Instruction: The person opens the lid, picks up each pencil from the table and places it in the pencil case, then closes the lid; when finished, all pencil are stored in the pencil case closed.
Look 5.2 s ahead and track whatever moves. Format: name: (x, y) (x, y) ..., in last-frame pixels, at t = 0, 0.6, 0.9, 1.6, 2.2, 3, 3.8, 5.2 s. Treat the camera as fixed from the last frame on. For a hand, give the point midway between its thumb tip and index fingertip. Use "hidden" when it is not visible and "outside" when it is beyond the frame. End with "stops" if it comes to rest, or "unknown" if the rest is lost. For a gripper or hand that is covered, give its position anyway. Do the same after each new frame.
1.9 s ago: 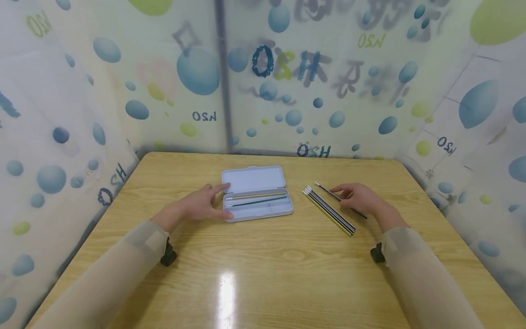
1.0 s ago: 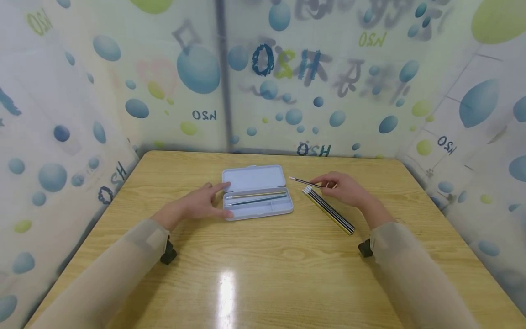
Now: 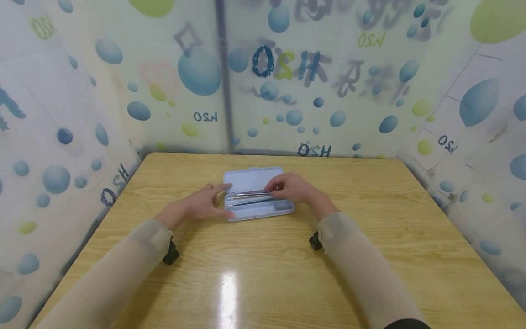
yellow pencil with white tip: hidden hidden hidden hidden (333, 207) (333, 207) (337, 203) (338, 191)
right hand: (264, 193) (255, 197) (254, 197) (284, 194) (325, 198) (329, 202) (331, 200) (333, 192)

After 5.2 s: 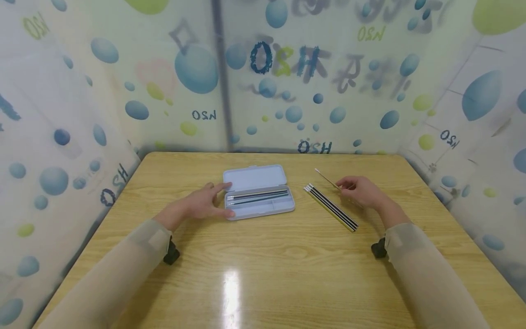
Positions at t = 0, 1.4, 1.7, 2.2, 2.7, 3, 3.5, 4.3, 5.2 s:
yellow pencil with white tip: (339, 188) (283, 186) (264, 191) (256, 195) stops
right hand: (334, 190) (279, 187) (267, 191) (256, 195) (256, 194) (267, 190) (302, 189) (326, 197) (325, 198)

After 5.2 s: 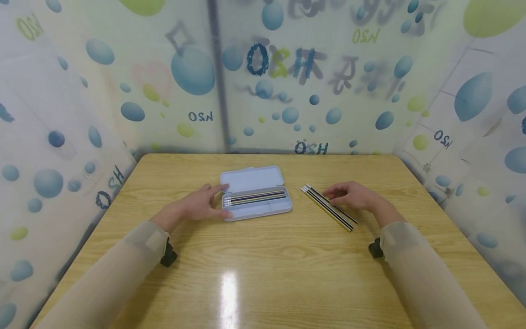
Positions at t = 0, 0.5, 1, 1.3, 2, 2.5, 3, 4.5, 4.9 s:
dark pencil with white tip: (332, 204) (334, 202) (336, 201) (338, 200) (334, 188) (315, 187) (286, 188) (255, 196) (256, 196)
right hand: (322, 199) (324, 197) (325, 197) (326, 198) (325, 189) (306, 188) (277, 189) (266, 196) (299, 194)

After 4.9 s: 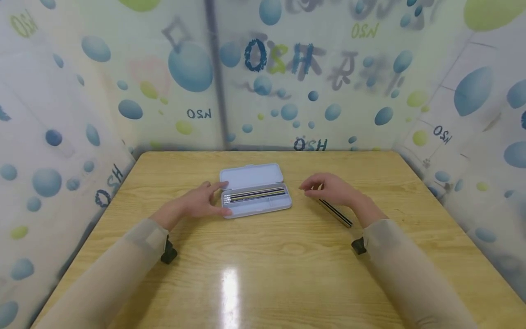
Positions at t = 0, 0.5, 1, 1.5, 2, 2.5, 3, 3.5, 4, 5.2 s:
dark pencil with white tip: (328, 205) (328, 205) (328, 205) (328, 205) (329, 203) (333, 200) (333, 199) (334, 198) (336, 195) (306, 184)
right hand: (298, 191) (318, 194) (322, 194) (322, 195) (322, 196) (323, 195) (323, 196) (323, 196) (325, 193) (291, 185)

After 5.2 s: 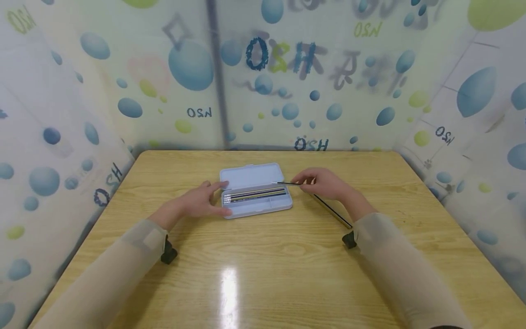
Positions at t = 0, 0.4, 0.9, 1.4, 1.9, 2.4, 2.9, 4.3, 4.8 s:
dark pencil with white tip: (307, 185) (283, 186) (261, 189) (255, 193) (254, 194) (255, 193) (255, 193) hidden hidden
right hand: (292, 185) (273, 188) (256, 190) (250, 193) (245, 195) (261, 191) (297, 192) (320, 201) (325, 197)

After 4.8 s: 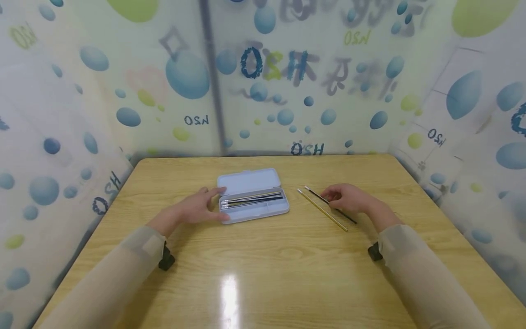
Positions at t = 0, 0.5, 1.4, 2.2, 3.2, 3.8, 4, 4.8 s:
dark pencil with white tip: (330, 205) (333, 201) (330, 193) (298, 192) (255, 198) stops
right hand: (321, 200) (324, 199) (323, 194) (291, 193) (252, 199) (247, 198) (256, 196) (306, 197)

